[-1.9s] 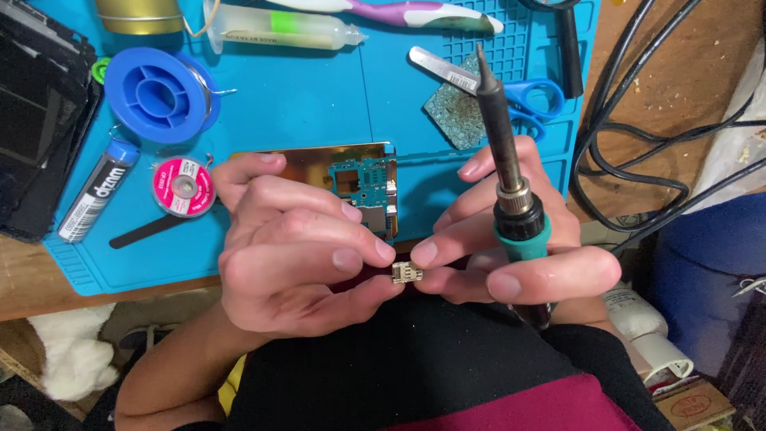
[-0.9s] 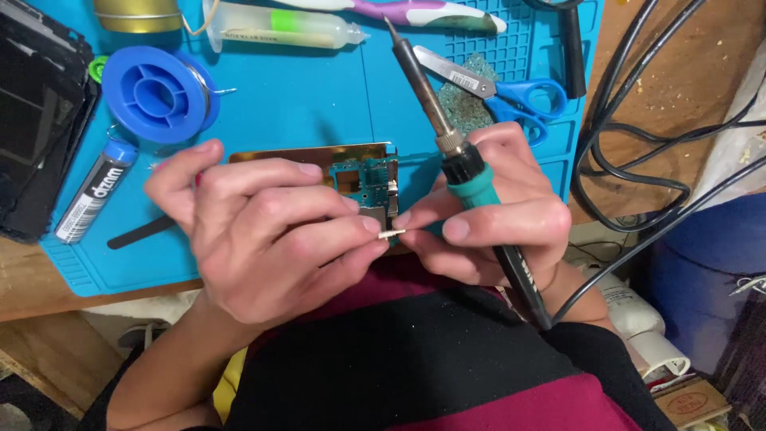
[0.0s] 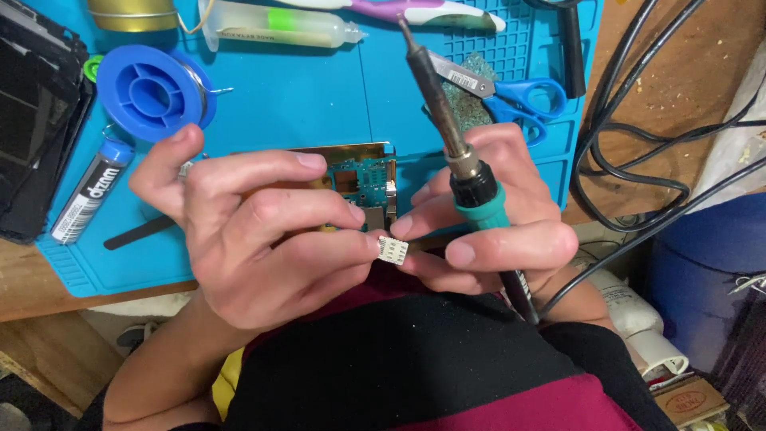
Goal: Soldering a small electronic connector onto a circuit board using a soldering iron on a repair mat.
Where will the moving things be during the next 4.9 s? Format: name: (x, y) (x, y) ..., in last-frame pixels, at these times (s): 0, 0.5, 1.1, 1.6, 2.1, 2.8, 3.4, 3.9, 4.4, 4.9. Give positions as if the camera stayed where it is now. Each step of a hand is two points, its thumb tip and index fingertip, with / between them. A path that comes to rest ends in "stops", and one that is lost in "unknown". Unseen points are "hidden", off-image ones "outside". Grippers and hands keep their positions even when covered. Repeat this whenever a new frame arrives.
soldering iron with teal grip: (474, 187) (478, 172) (494, 178) (514, 199) (509, 201) (513, 215) (479, 212) (462, 155) (478, 172) (486, 181)
small metal connector: (391, 250) (403, 251) (415, 257) (420, 268) (418, 269) (408, 271) (412, 258) (391, 212) (396, 243) (399, 245)
left hand: (361, 250)/(366, 245) (372, 247)/(373, 249) (367, 244)/(402, 275) (368, 250)/(401, 276) (361, 257)/(403, 269) (352, 275)/(393, 280) (364, 270)/(401, 256) (371, 217)/(381, 219) (328, 295)/(397, 258) (347, 266)/(377, 250)
right hand: (403, 257)/(465, 255) (415, 264)/(479, 243) (426, 268)/(500, 246) (420, 259)/(514, 265) (417, 266)/(511, 267) (422, 274)/(509, 279) (422, 255)/(477, 271) (412, 239)/(457, 225) (418, 247)/(477, 246) (417, 250)/(482, 255)

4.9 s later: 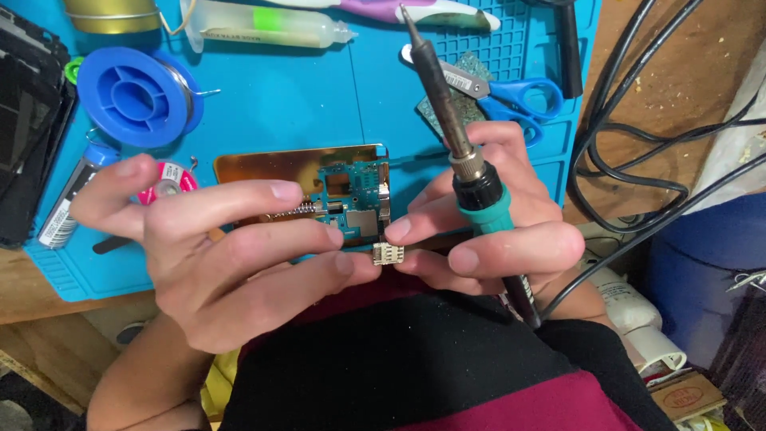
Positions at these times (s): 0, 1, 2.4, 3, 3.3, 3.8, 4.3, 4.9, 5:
soldering iron with teal grip: (478, 188) (446, 195) (469, 199) (447, 205) (446, 199) (433, 153) (558, 100) (547, 105) (549, 104)
small metal connector: (388, 254) (384, 255) (382, 263) (381, 263) (380, 258) (381, 226) (368, 178) (373, 175) (374, 174)
left hand: (334, 277)/(366, 259) (317, 278)/(376, 250) (363, 262)/(373, 255) (353, 260)/(367, 258) (339, 256)/(367, 251) (341, 240)/(374, 216) (358, 156)/(338, 172) (372, 167)/(344, 170) (372, 165)/(344, 172)
right hand: (407, 257)/(473, 265) (395, 259)/(443, 263) (395, 262)/(462, 271) (395, 255)/(444, 267) (397, 248)/(443, 261) (394, 242)/(429, 224) (482, 216)/(549, 178) stops

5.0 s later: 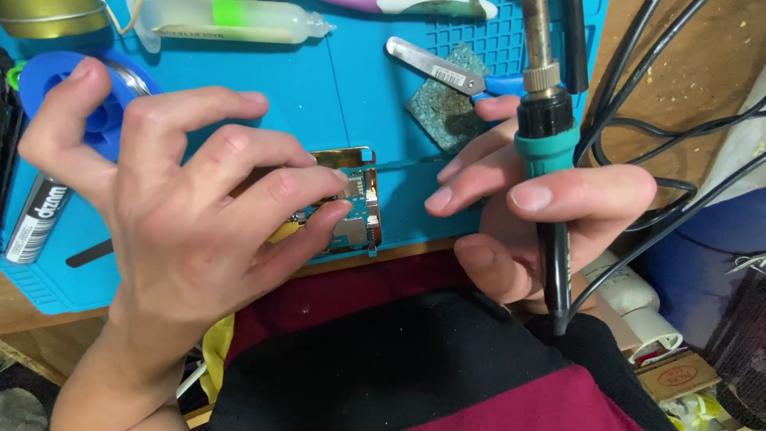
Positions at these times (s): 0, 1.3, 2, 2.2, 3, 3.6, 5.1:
soldering iron with teal grip: (546, 116) (535, 119) (530, 115) (521, 112) (500, 118) (501, 115) (469, 122)
small metal connector: (353, 187) (352, 182) (347, 181) (341, 183) (330, 188) (332, 186) (329, 173)
left hand: (349, 179)/(321, 184) (358, 182)/(334, 175) (336, 171)/(321, 178) (331, 165)/(319, 180) (332, 169)/(292, 200) (335, 166)/(291, 198) (315, 152)/(307, 187)
right hand: (472, 239)/(538, 198) (463, 249)/(530, 203) (465, 255)/(523, 199) (459, 260)/(510, 195) (444, 245)/(497, 197) (445, 244)/(496, 198) (410, 217)/(459, 196)

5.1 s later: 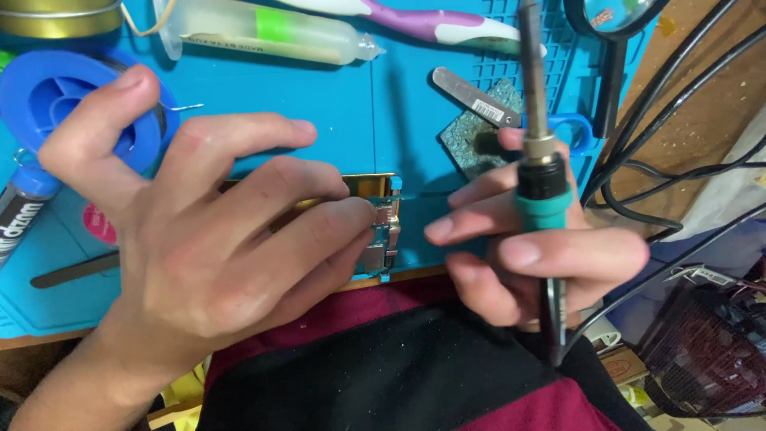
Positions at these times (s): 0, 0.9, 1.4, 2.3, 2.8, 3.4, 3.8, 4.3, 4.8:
soldering iron with teal grip: (542, 177) (460, 164) (458, 156) (456, 155) (454, 155) (455, 156) (455, 165) (459, 160) (464, 156)
left hand: (372, 192)/(353, 224) (357, 187)/(339, 225) (361, 194)/(341, 221) (362, 193)/(340, 219) (370, 195)/(341, 216) (365, 196)/(341, 219) (356, 182)/(345, 219) (347, 182)/(344, 216) (348, 181)/(349, 218)
right hand: (462, 263)/(533, 256) (411, 252)/(439, 236) (409, 247)/(433, 227) (406, 245)/(433, 230) (406, 242)/(432, 227) (402, 240)/(428, 226) (397, 241)/(425, 231) (400, 240)/(425, 227) (400, 242)/(435, 223)

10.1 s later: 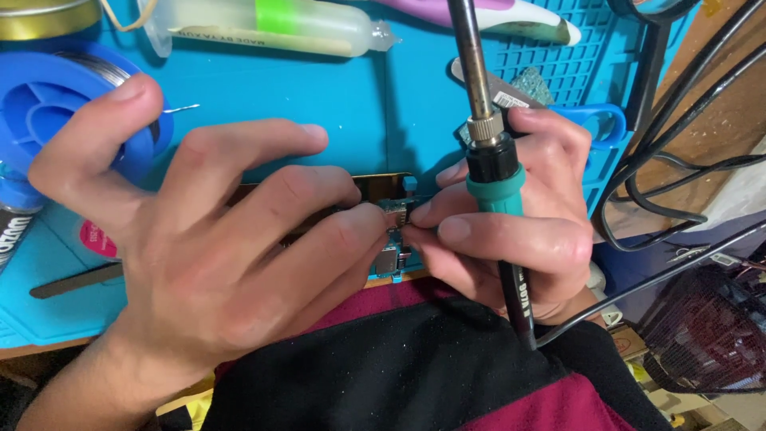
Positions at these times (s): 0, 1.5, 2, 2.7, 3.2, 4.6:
soldering iron with teal grip: (492, 158) (588, 177) (632, 185) (689, 212) outside (707, 197)
left hand: (366, 196)/(365, 224) (369, 220)/(353, 219) (374, 215)/(350, 219) (401, 243)/(366, 230) (391, 232)/(364, 221) (393, 216)/(376, 224)
right hand: (413, 250)/(461, 235) (481, 267)/(554, 260) (512, 273)/(576, 262) (557, 290)/(636, 301) (701, 400)/(710, 351) (645, 291)/(607, 276)

